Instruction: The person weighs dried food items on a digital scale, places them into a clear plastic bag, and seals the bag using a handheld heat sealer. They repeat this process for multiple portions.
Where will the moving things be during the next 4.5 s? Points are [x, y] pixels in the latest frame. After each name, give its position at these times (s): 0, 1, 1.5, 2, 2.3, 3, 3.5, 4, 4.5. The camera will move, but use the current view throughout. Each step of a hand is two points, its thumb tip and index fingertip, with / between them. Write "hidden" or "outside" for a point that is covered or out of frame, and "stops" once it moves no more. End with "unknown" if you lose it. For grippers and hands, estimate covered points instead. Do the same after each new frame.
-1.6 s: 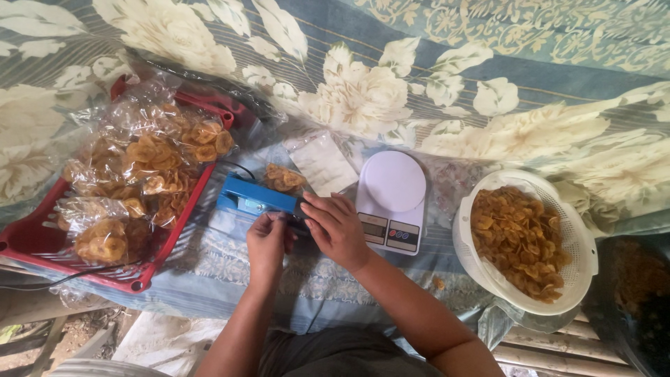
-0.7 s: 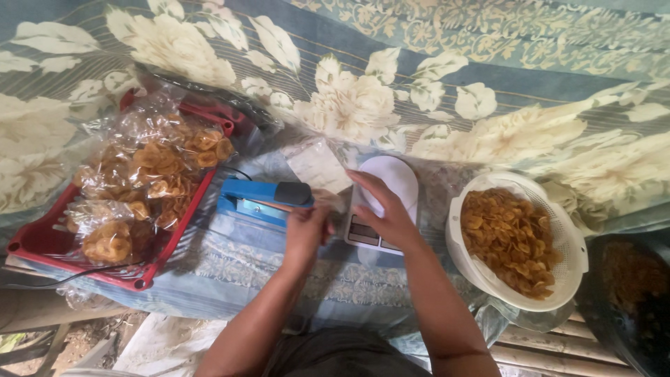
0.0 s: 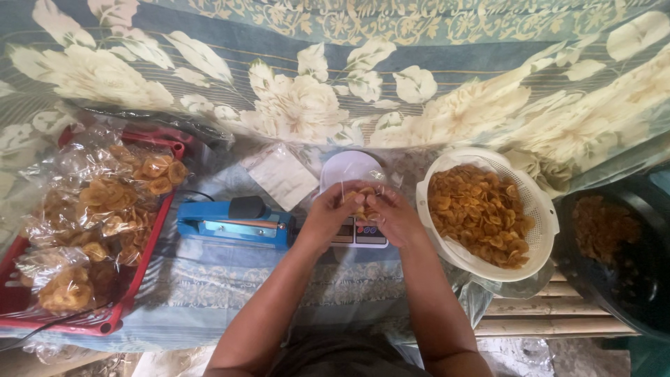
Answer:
filled clear bag of chips: [364, 203] [361, 206] [364, 206] [352, 214] [143, 164] [126, 171] stops
small clear plastic bag: hidden hidden hidden hidden hidden hidden [279, 175] [278, 179] [351, 187]
left hand: [358, 196]/[359, 182] [349, 198]/[354, 191] [352, 202]/[358, 194] [328, 214]/[334, 209] [113, 148]/[117, 148] [186, 183]/[173, 166] [295, 220]/[295, 207] [300, 224]/[300, 211] [328, 211]/[305, 175]
right hand: [371, 196]/[361, 185] [369, 195]/[356, 191] [385, 176]/[372, 185] [400, 190]/[377, 188] [409, 185]/[385, 188] [344, 205]/[336, 198] [312, 202]/[309, 195] [308, 196]/[304, 192] [394, 182]/[389, 178]

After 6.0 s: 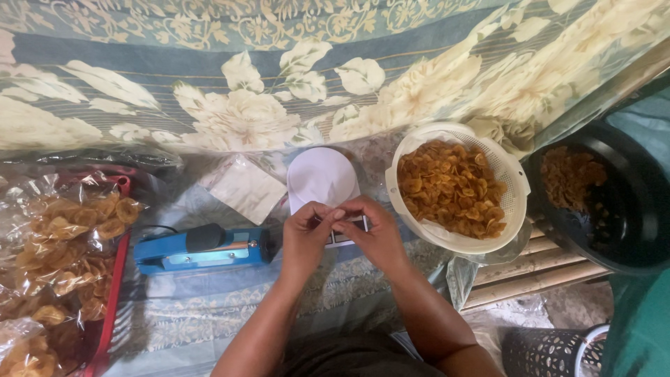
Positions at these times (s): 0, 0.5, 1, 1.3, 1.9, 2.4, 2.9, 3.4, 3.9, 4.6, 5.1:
small clear plastic bag: [322, 195] [335, 201] [347, 190] [349, 192] [345, 198] [355, 189] [371, 180] [373, 180] [373, 181] [377, 183] [379, 183]
small golden chip: hidden hidden hidden [416, 185] [359, 190] [359, 199] [369, 192] stops
small handful of golden chips: hidden hidden hidden hidden hidden hidden hidden hidden [457, 158] [475, 169] [473, 172]
left hand: [338, 212]/[339, 215] [328, 207]/[326, 204] [336, 213]/[341, 193] [338, 205]/[343, 185] [339, 197]/[343, 189] [350, 205]/[358, 181] [354, 191]/[363, 165] [359, 193]/[366, 168] [358, 192]/[366, 168] [359, 195]/[368, 169] [362, 195]/[369, 171]
right hand: [337, 224]/[340, 210] [366, 211]/[360, 202] [376, 193]/[371, 177] [418, 178]/[430, 177] [365, 193]/[369, 191] [366, 200]/[377, 191] [470, 159]/[475, 151] [478, 152]/[474, 150] [452, 164]/[457, 150] [483, 175]/[476, 158] [475, 180]/[467, 169]

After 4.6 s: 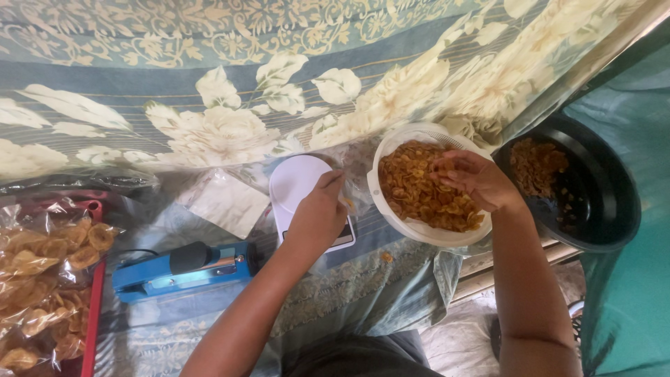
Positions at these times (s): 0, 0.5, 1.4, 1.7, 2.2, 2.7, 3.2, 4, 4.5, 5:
small clear plastic bag: [352, 193] [353, 193] [404, 184] [403, 181] [406, 186] [408, 189] [407, 189] [407, 198] [397, 195] [369, 201]
small golden chip: [349, 204] [350, 202] [361, 184] [364, 178] [364, 181] [365, 184] [366, 187] hidden hidden [369, 212]
small handful of golden chips: [445, 167] [444, 169] [422, 169] [417, 168] [417, 171] [421, 169] [420, 176] [419, 168] [436, 168] hidden
left hand: [337, 203]/[343, 177] [340, 203]/[345, 178] [409, 182]/[408, 178] [400, 186]/[406, 169] [401, 194]/[404, 182] [409, 185]/[410, 177] [402, 199]/[407, 187] [410, 181]/[408, 176] [398, 181]/[403, 174] [359, 186]/[373, 173]
right hand: [453, 171]/[445, 156] [446, 177]/[438, 167] [423, 176]/[425, 164] [425, 170]/[420, 161] [426, 173]/[418, 165] [429, 175]/[420, 164] [429, 175]/[420, 166] [430, 178]/[422, 166] [438, 167]/[435, 161] [374, 188]/[372, 176]

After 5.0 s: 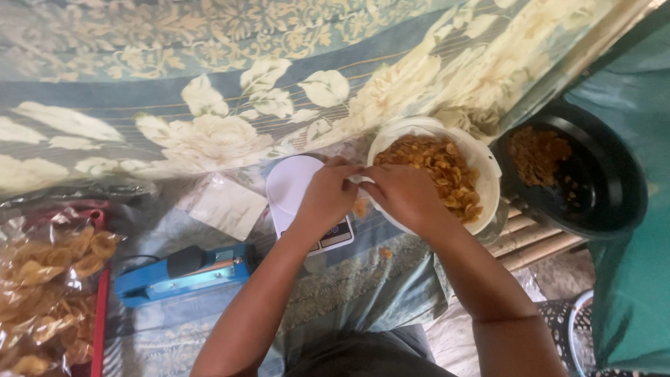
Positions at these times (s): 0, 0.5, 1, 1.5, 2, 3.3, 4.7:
small clear plastic bag: [359, 197] [340, 170] [351, 186] [348, 181] [349, 183] [379, 206] [338, 191]
oval golden chip: hidden [462, 168] [378, 175] hidden hidden hidden hidden
left hand: [349, 183]/[363, 169] [327, 174]/[337, 152] [341, 191]/[350, 169] [336, 187]/[345, 166] [340, 187]/[349, 164] [388, 182]/[387, 194] [333, 179]/[336, 167]
right hand: [363, 184]/[361, 172] [458, 166]/[468, 164] [387, 170]/[385, 167] [421, 148]/[421, 144] [451, 163]/[443, 153] [400, 186]/[399, 176] [337, 171]/[342, 163]

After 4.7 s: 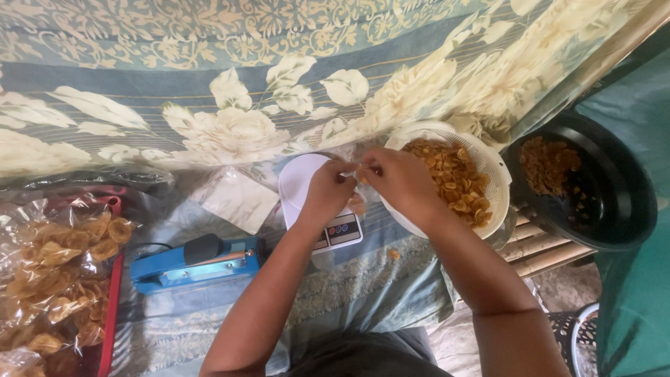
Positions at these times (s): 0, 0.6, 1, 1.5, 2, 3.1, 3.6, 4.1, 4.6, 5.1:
small clear plastic bag: [356, 192] [345, 183] [352, 182] [367, 188] [368, 187] [362, 189] [366, 184] [370, 188] [371, 192] [364, 187]
round golden chip: hidden hidden hidden [460, 159] hidden [364, 187] [366, 181] [370, 185] hidden hidden
left hand: [351, 180]/[355, 169] [330, 174]/[333, 158] [343, 173]/[348, 158] [359, 181]/[364, 166] [359, 184]/[365, 169] [357, 185]/[360, 169] [357, 179]/[361, 162] [363, 185]/[366, 167] [367, 190]/[369, 173] [351, 183]/[355, 163]
right hand: [359, 171]/[364, 164] [365, 168]/[362, 162] [466, 160]/[462, 144] [464, 157]/[459, 156] [396, 174]/[392, 164] [397, 166]/[395, 156] [462, 202]/[460, 187] [465, 182]/[462, 158] [409, 177]/[401, 157] [383, 194]/[378, 187]

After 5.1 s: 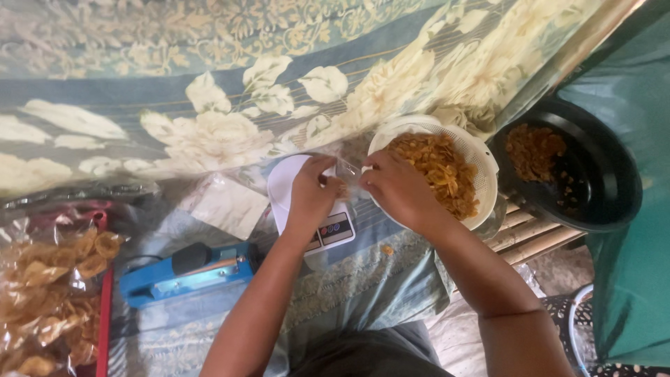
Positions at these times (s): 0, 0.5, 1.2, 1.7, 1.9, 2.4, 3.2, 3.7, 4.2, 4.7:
yellow chip: hidden hidden hidden hidden hidden hidden [435, 171] [411, 165] [357, 185] [352, 180]
left hand: [334, 180]/[337, 160] [334, 179]/[339, 159] [335, 192]/[340, 171] [342, 192]/[347, 171] [333, 189]/[337, 168] [340, 187]/[344, 166] [332, 188]/[335, 164] [341, 192]/[343, 172] [347, 193]/[352, 170] [342, 186]/[346, 165]
right hand: [366, 189]/[361, 183] [451, 186]/[460, 175] [457, 193]/[453, 175] [364, 183]/[359, 166] [401, 159]/[399, 147] [449, 171]/[446, 161] [437, 173]/[435, 160] [421, 167]/[419, 154] [378, 176]/[371, 163] [444, 181]/[446, 169]

